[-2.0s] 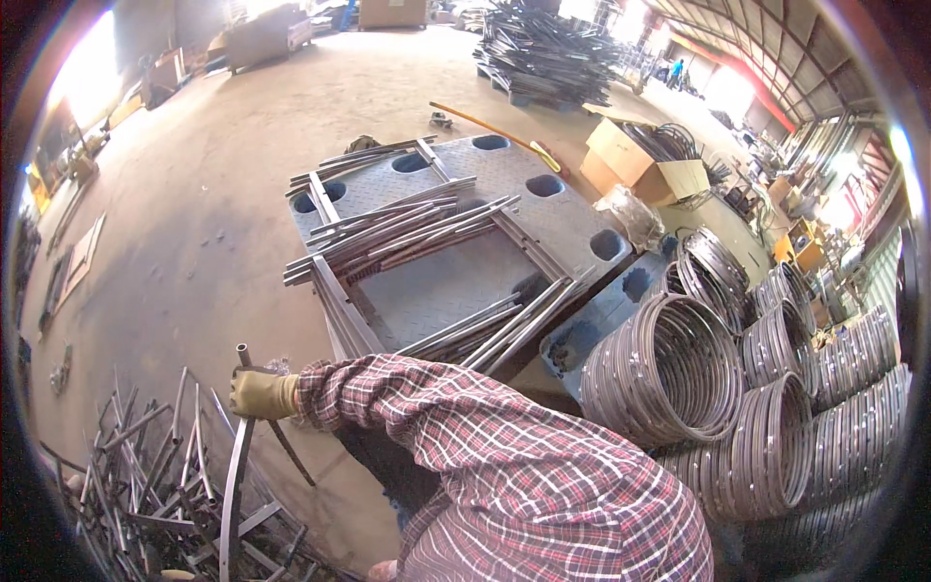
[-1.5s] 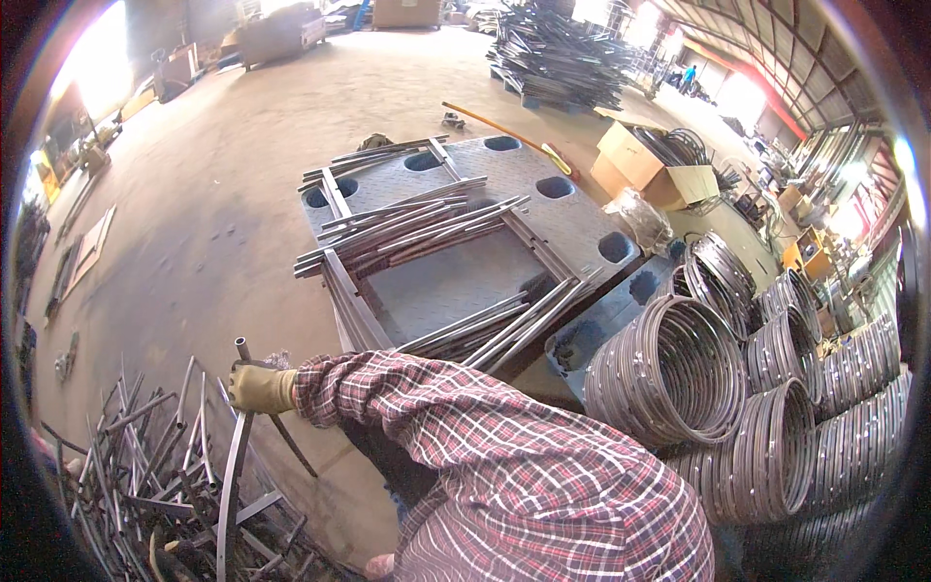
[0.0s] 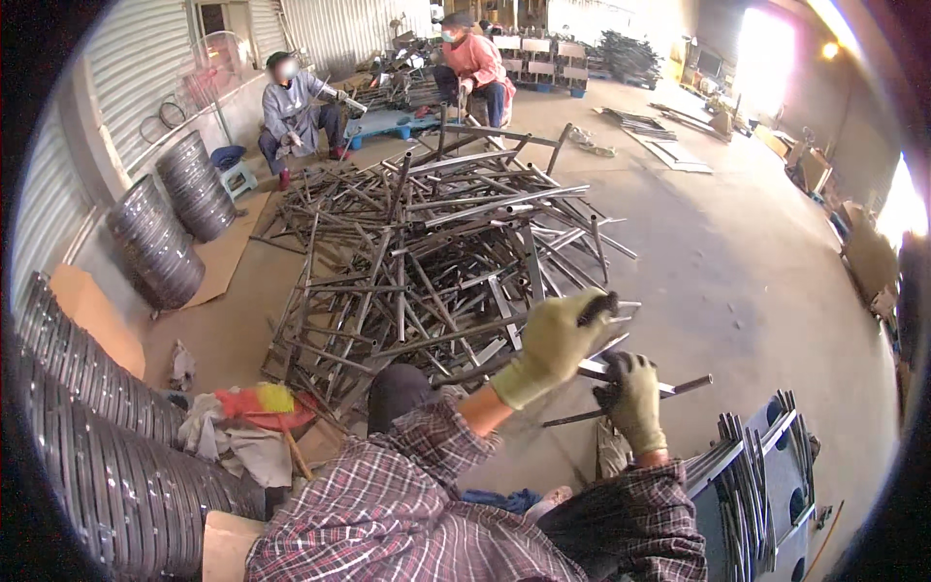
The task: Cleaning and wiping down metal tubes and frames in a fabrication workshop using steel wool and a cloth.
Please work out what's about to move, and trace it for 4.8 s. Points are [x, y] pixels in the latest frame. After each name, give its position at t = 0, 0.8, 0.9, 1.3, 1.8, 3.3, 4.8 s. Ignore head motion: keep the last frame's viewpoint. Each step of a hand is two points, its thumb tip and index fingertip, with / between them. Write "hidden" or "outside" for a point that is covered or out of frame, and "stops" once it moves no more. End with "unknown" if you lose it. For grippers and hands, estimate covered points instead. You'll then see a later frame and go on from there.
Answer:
H-shaped metal tube frame: [599, 371] [606, 361] [607, 367] [608, 362] [620, 357] [604, 357] [582, 350]
steel wool pad: [608, 396] [556, 358] [522, 364] [507, 357] [545, 336] [540, 367] [626, 381]
left hand: [604, 312]/[603, 302] [555, 271]/[559, 275] [558, 276]/[562, 278] [552, 263]/[561, 278] [570, 260]/[577, 269] [588, 288]/[596, 282] [571, 279]/[577, 273]
right hand: [607, 384]/[610, 362] [573, 357]/[566, 342] [539, 355]/[531, 335] [536, 353]/[534, 332] [562, 351]/[558, 332] [529, 341]/[540, 318] [657, 370]/[640, 355]

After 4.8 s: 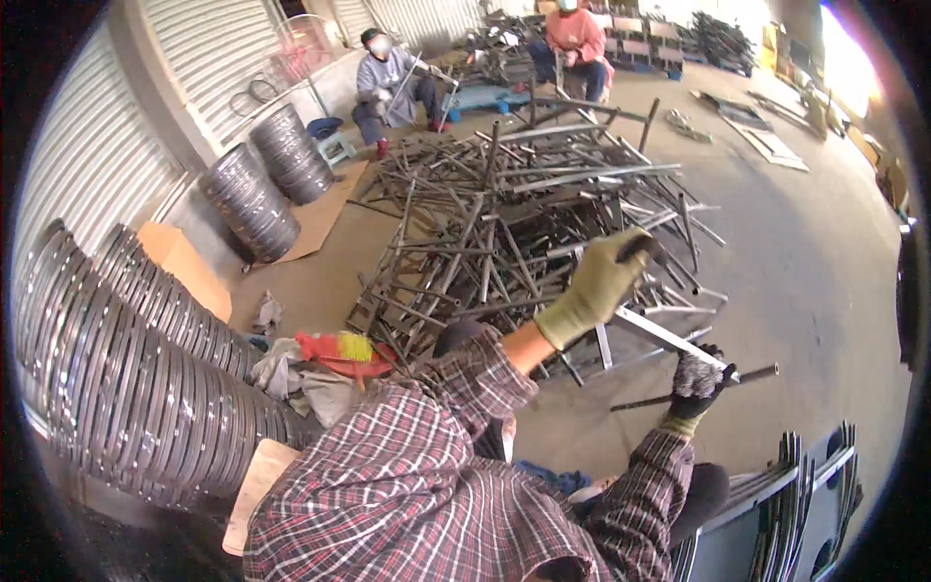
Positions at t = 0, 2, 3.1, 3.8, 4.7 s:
H-shaped metal tube frame: [655, 332] [681, 351] [687, 330] [683, 337] [659, 306]
steel wool pad: [698, 372] [622, 372] [620, 359] [687, 324] [691, 307]
left hand: [650, 255]/[657, 250] [685, 280]/[687, 266] [696, 247]/[699, 255] [681, 233]/[678, 254] [647, 214]/[647, 223]
right hand: [730, 366]/[716, 347] [594, 347]/[612, 324] [658, 350]/[640, 338] [710, 301]/[718, 295] [723, 297]/[726, 284]

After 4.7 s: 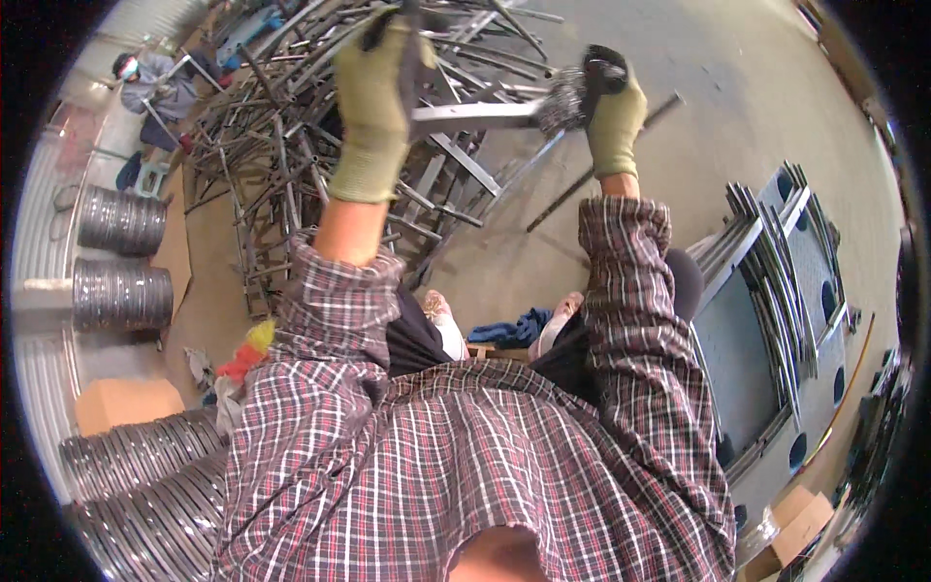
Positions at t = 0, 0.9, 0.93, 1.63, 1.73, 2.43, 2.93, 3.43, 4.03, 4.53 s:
H-shaped metal tube frame: [512, 113] [560, 184] [570, 174] [533, 79] [523, 75] [513, 71] [523, 76] [536, 81] [506, 81] [520, 235]
steel wool pad: [567, 99] [599, 139] [600, 140] [479, 59] [495, 65] [547, 94] [423, 97] [657, 122] [505, 80] [492, 160]
left hand: [430, 13]/[441, 24] [576, 99]/[577, 92] [558, 83]/[559, 81] outside/[445, 3] outside outside outside outside/[407, 4] [374, 7]/[393, 20] [482, 209]/[486, 191]
right hand: [605, 74]/[602, 59] [591, 121]/[581, 106] [605, 104]/[598, 89] [482, 70]/[526, 35] [481, 77]/[524, 52] [538, 91]/[563, 84] [422, 107]/[457, 70] [662, 122]/[665, 119] [525, 78]/[537, 44] [479, 178]/[467, 173]

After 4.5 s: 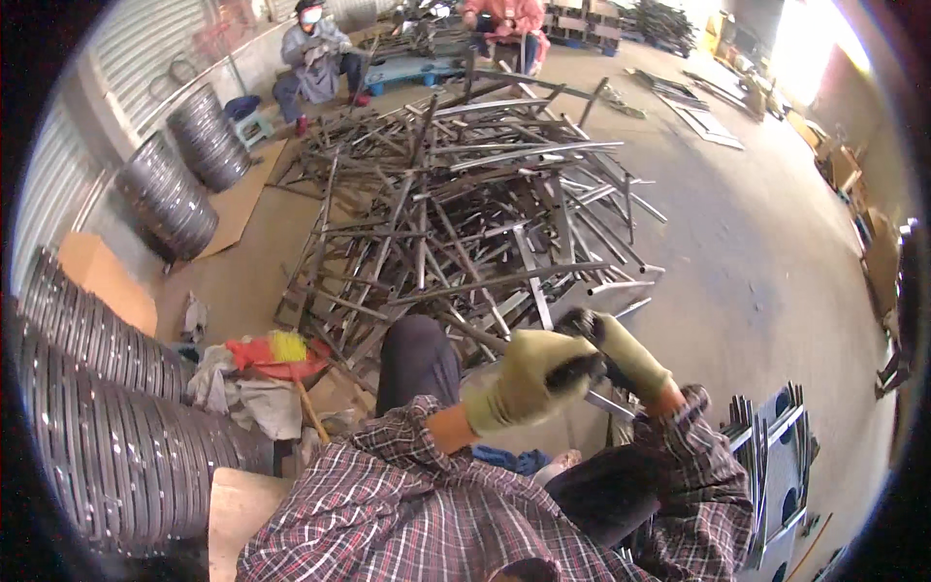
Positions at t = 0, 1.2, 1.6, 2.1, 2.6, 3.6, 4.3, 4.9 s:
H-shaped metal tube frame: [596, 399] [585, 401] [596, 401] [618, 367] [660, 341] [644, 304] [663, 319] [657, 306]
steel wool pad: [582, 329] [592, 401] [622, 431] [626, 388] [612, 320] [625, 316] [652, 284] [609, 313]
left hand: [578, 371]/[588, 361] [549, 422]/[552, 397] [550, 407]/[554, 389] [567, 306]/[570, 313] [602, 262]/[599, 253] [611, 222]/[606, 218] [657, 249]/[642, 224] [641, 222]/[631, 222]
right hand: [568, 338]/[559, 330] [616, 389]/[615, 376] [619, 417]/[616, 393] [617, 389]/[631, 352] [599, 324]/[612, 275] [620, 308]/[624, 257] [631, 273]/[665, 232] [604, 310]/[611, 263]

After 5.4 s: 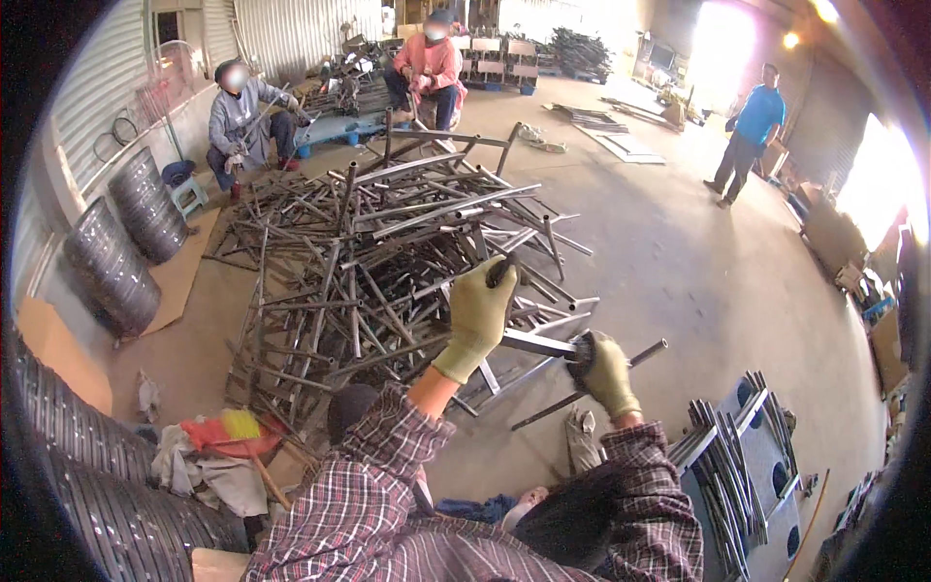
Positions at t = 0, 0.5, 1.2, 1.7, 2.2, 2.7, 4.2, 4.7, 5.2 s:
H-shaped metal tube frame: [545, 346] [591, 354] [537, 351] [565, 363] [618, 351] [604, 314] [570, 300] [528, 336] [548, 339]
steel wool pad: [582, 358] [526, 382] [597, 362] [565, 373] [550, 315] [573, 295] [626, 376] [515, 442] [522, 446]
blue cloth: [477, 508] [477, 508] [477, 508] [477, 508] [477, 508] [477, 508] [477, 508] [477, 508] [503, 472]
left hand: [517, 268]/[514, 271] [564, 286]/[553, 274] [450, 256]/[461, 276] [506, 265]/[514, 269] [607, 248]/[597, 274] [600, 211]/[587, 232] [524, 178]/[524, 196] [512, 221]/[502, 223] unknown
right hand: [574, 357]/[578, 348] [527, 344]/[523, 321] [591, 356]/[594, 346] [561, 366]/[571, 357] [523, 328]/[534, 299] [554, 315]/[570, 299] [601, 369]/[625, 363] [523, 453]/[532, 456] [500, 467]/[500, 465]

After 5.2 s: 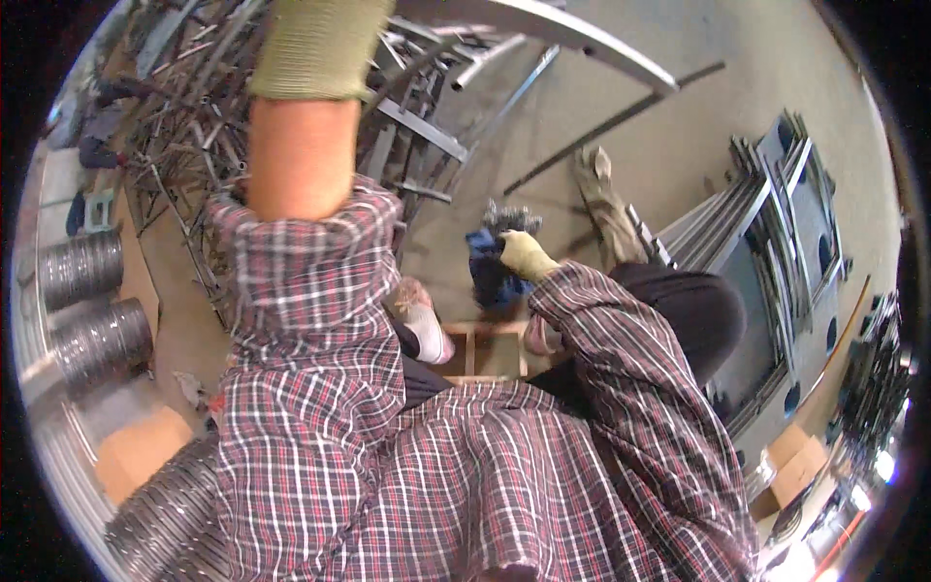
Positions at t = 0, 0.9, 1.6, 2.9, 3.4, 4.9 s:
H-shaped metal tube frame: [463, 94] [540, 89] [539, 57] [481, 77] [515, 87] [571, 124]
blue cloth: [496, 268] outside [520, 106] [493, 136] [649, 108] [453, 202]
right hand: [494, 256]/[494, 252] [401, 100]/[423, 17] [442, 82]/[428, 49] [477, 92]/[461, 72] [621, 87]/[621, 83] [568, 56]/outside

